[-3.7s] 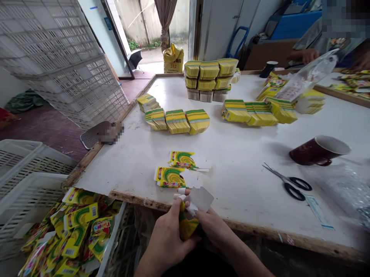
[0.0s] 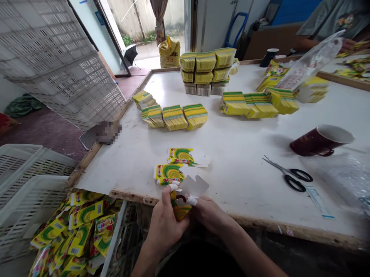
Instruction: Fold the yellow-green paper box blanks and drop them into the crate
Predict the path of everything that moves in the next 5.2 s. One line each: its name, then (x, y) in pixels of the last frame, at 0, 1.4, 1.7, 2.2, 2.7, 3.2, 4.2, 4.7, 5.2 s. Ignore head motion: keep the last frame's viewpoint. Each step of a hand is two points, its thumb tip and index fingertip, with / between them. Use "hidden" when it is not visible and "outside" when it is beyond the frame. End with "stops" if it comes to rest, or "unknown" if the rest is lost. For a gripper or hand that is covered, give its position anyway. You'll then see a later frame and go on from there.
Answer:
yellow-green paper box: (183, 200) (104, 208) (36, 247) stops
yellow-green paper box: (171, 172) (171, 172) (169, 175) (161, 183) (148, 213) (149, 204) (165, 194) (166, 189) (174, 198)
left hand: (185, 210)/(175, 187) (115, 214)/(120, 193) (102, 204)/(118, 196) (131, 200)/(134, 190) (135, 209)/(151, 192) (129, 215)/(146, 188) (156, 195)/(162, 186) (161, 192)/(162, 191) (165, 217)/(151, 178)
right hand: (186, 192)/(172, 194) (176, 195)/(174, 172) (184, 185)/(175, 173) (179, 192)/(178, 174) (169, 213)/(169, 198) (171, 217)/(171, 191) (173, 207)/(174, 191) (174, 199)/(181, 195) (192, 191)/(184, 196)

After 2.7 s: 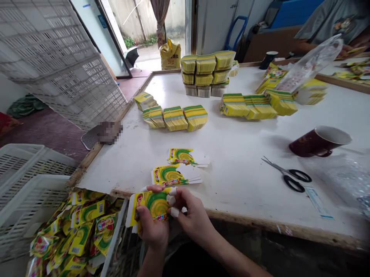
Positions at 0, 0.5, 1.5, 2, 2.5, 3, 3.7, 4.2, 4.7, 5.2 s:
yellow-green paper box: (150, 209) (151, 199) (167, 190) (167, 184) (176, 195) (190, 200) (182, 201) (179, 199) (133, 194) hidden
left hand: (137, 206)/(153, 190) (132, 212)/(148, 186) (157, 193)/(163, 185) (162, 190)/(163, 190) (166, 214)/(153, 177) (193, 218)/(183, 186) (183, 211)/(173, 184) (181, 213)/(173, 184) (140, 205)/(126, 189) (109, 227)/(102, 214)
right hand: (170, 212)/(170, 196) (172, 215)/(171, 190) (174, 205)/(175, 190) (175, 198)/(181, 194) (193, 190)/(184, 195) (188, 193)/(181, 179) (189, 202)/(175, 184) (191, 208)/(180, 207) (184, 187)/(178, 175) (187, 180)/(177, 172)

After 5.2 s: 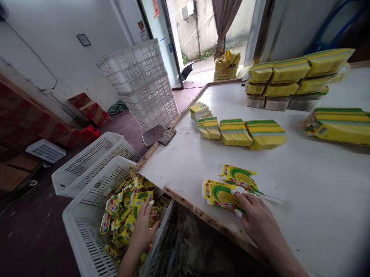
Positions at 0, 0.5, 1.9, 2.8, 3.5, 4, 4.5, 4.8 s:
yellow-green paper box: (223, 194) (223, 194) (223, 194) (225, 193) (209, 208) (229, 202) (240, 215) (256, 224)
heap of folded yellow-green boxes: (130, 215) (130, 217) (149, 204) stops
left hand: (156, 218)/(153, 203) (144, 205)/(141, 194) (153, 210)/(152, 207) (216, 222)/(217, 217) (202, 196)/(217, 197) (222, 200)/(222, 194) (255, 245)/(229, 194) (256, 243)/(242, 209)
right hand: (248, 210)/(234, 194) (246, 209)/(236, 196) (251, 217)/(235, 194) (247, 218)/(236, 192) (232, 242)/(225, 212) (244, 219)/(239, 213) (263, 223)/(251, 225) (276, 225)/(283, 195)

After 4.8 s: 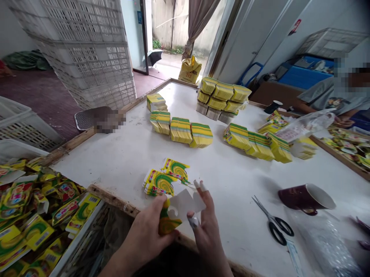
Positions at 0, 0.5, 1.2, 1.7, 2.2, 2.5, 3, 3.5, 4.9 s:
yellow-green paper box: (176, 211) (177, 215) (162, 219) (75, 204) (53, 198) stops
yellow-green paper box: (160, 183) (160, 183) (160, 183) (160, 183) (159, 186) (132, 209) (158, 196) (163, 210) (161, 221)
left hand: (174, 226)/(170, 199) (172, 229)/(177, 203) (162, 233)/(161, 199) (63, 210)/(88, 186) (123, 199)/(132, 194) (117, 209)/(146, 191) (152, 203)/(155, 197) (140, 211)/(148, 183) (159, 233)/(158, 207)
right hand: (189, 210)/(199, 184) (175, 217)/(173, 192) (168, 231)/(158, 223) (170, 202)/(171, 184) (175, 201)/(177, 183) (145, 241)/(154, 203) (167, 210)/(167, 208) (184, 209)/(175, 208) (169, 233)/(160, 224)

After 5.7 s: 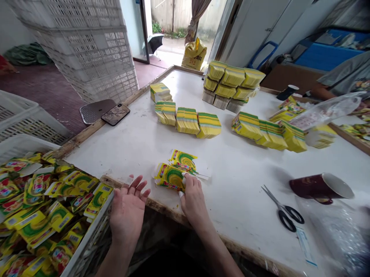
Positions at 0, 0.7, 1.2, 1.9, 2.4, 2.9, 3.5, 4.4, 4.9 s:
yellow-green paper box: (171, 177) (154, 204) (156, 197) (173, 191) (174, 189) (177, 198) (181, 207) (173, 196) (74, 187)
left hand: (116, 186)/(133, 176) (145, 200)/(162, 189) (138, 195)/(157, 185) (169, 189)/(168, 183) (168, 190)/(166, 186) (178, 225)/(179, 189) (181, 219)/(181, 195) (175, 207)/(168, 181) (110, 183)/(126, 175)
right hand: (186, 193)/(181, 176) (168, 216)/(171, 189) (156, 225)/(163, 194) (178, 204)/(175, 190) (181, 198)/(175, 199) (176, 215)/(163, 211) (176, 211)/(175, 184) (176, 208)/(183, 175) (184, 192)/(178, 177)

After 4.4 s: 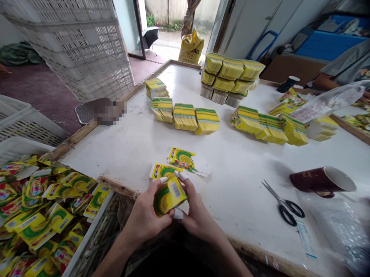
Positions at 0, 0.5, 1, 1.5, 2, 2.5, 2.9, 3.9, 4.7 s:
yellow-green paper box: (169, 195) (64, 191) (64, 191) (64, 191) (64, 191) (64, 191) (64, 191) (64, 191) hidden
yellow-green paper box: (165, 172) (169, 176) (169, 177) (141, 200) (160, 189) (170, 190) (181, 202) (169, 202) (40, 197)
left hand: (173, 206)/(166, 180) (104, 184)/(122, 176) (134, 186)/(139, 180) (130, 195)/(150, 189) (163, 190)/(163, 185) (121, 189)/(140, 164) (178, 217)/(174, 186) (171, 211)/(162, 183) (92, 186)/(114, 176)
right hand: (174, 207)/(181, 173) (182, 190)/(177, 175) (183, 191)/(185, 174) (154, 231)/(160, 191) (176, 194)/(173, 196) (193, 189)/(183, 190) (189, 200)/(197, 175) (184, 209)/(167, 197) (186, 190)/(177, 175)

